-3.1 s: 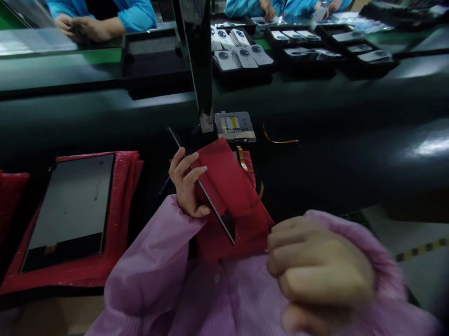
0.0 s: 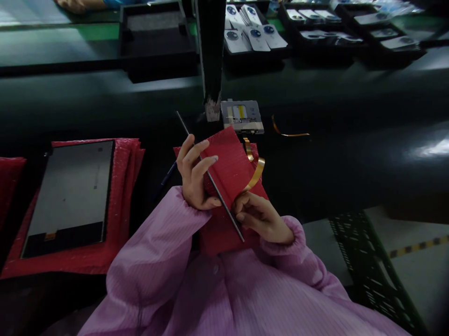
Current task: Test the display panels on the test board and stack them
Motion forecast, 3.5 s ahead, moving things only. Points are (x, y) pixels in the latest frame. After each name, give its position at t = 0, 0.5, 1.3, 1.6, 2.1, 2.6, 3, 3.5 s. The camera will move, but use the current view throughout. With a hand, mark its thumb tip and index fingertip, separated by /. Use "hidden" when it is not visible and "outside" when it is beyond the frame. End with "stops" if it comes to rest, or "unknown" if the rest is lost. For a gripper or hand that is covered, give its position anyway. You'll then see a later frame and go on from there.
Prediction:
display panel with silver back: (210, 177) (211, 178) (211, 177) (212, 176) (221, 173) (226, 183) (228, 189) (224, 192)
red foam sheet: (230, 183) (230, 183) (230, 183) (230, 183) (230, 183) (230, 183) (221, 204) (223, 200)
long gold flex cable: (260, 165) (262, 166) (271, 172) (297, 174) (244, 160) stops
left hand: (220, 210)/(216, 161) (221, 210)/(215, 159) (222, 207)/(218, 159) (221, 206)/(217, 158) (227, 197)/(227, 150) (197, 153)/(190, 134) (198, 161)/(204, 154) (176, 155)/(184, 142)
right hand: (237, 215)/(239, 217) (238, 216)/(240, 217) (244, 189)/(242, 192) (322, 179)/(280, 178) (227, 225)/(252, 188) unknown

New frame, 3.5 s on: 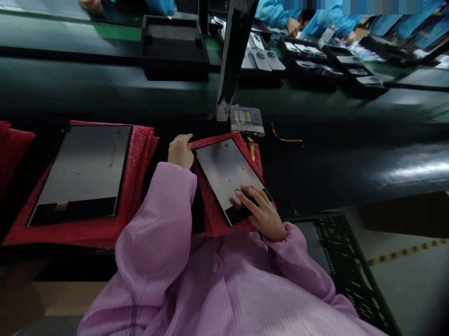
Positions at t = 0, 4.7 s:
display panel with silver back: (232, 179) (78, 174)
red foam sheet: (230, 187) (80, 179)
left hand: (188, 145)/(196, 136) (12, 197)/(16, 190)
right hand: (249, 205)/(234, 191) (218, 203)/(214, 209)

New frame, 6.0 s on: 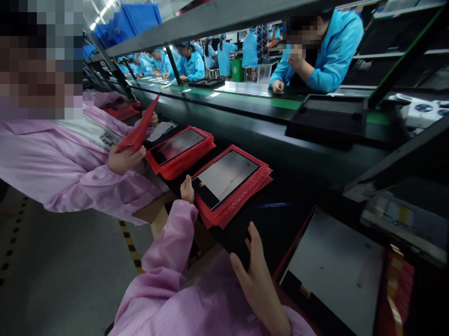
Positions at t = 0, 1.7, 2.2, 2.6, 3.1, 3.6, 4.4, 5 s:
long gold flex cable: (393, 299) (393, 299) (393, 299) (393, 299) (393, 299) outside (391, 271) (431, 291)
left hand: (191, 174)/(190, 174) (184, 174)/(195, 176) (177, 181)/(186, 179) (213, 240)/(209, 234) (282, 282)/(297, 269) (282, 281)/(294, 268) (281, 281)/(293, 269) (307, 287)/(315, 279)
right hand: (236, 252)/(251, 224) (210, 239)/(222, 208) (222, 242)/(222, 224) (251, 306)/(241, 294) outside outside (358, 244)/(353, 255) (369, 270)/(345, 283)

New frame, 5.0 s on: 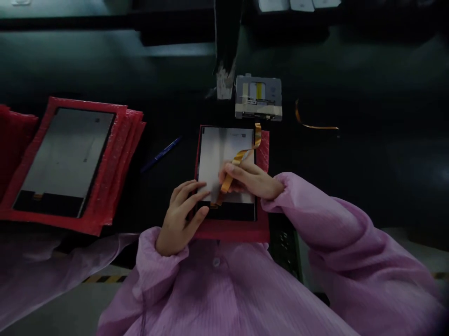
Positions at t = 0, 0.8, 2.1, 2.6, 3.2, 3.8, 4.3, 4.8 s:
long gold flex cable: (242, 156) (243, 159) (245, 166) (241, 162) stops
left hand: (205, 206)/(210, 194) (209, 195)/(211, 190) (216, 211)/(212, 201) (216, 211)/(212, 202) (216, 211)/(212, 202) (216, 211)/(212, 203) (215, 211)/(213, 203) (215, 213)/(216, 207)
right hand: (224, 163)/(221, 183) (212, 189)/(215, 191) (218, 189)/(209, 190) (218, 194)/(213, 199) (218, 195)/(212, 199) (217, 195)/(212, 199) stops

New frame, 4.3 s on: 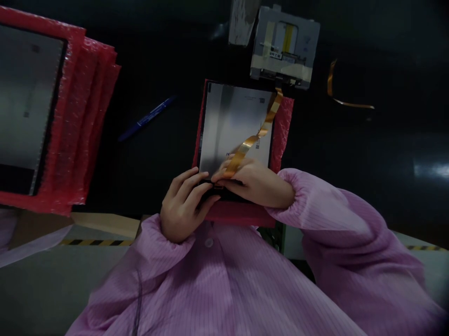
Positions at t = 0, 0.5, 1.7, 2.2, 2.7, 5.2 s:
left hand: (215, 195)/(213, 185) (214, 196)/(217, 190) (213, 197)/(220, 188) (214, 197)/(220, 187) (213, 196)/(222, 188) (142, 233)/(179, 197)
right hand: (218, 181)/(210, 185) (218, 181)/(211, 185) (218, 181)/(210, 186) (230, 179)/(223, 180) (297, 163)/(304, 173) unknown

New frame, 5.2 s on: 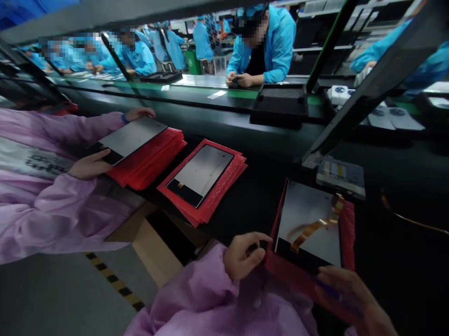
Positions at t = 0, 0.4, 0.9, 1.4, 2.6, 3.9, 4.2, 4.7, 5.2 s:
blue pen: hidden outside (352, 274) (344, 272) (344, 268) (332, 291) (336, 297) (261, 210) (254, 199)
left hand: (265, 251)/(273, 243) (255, 238)/(264, 230) (254, 238)/(261, 234) (254, 237)/(260, 235) (253, 238)/(261, 237) (286, 289)/(298, 271) (287, 289)/(295, 264) (250, 221)/(248, 216) (282, 243)/(280, 224)

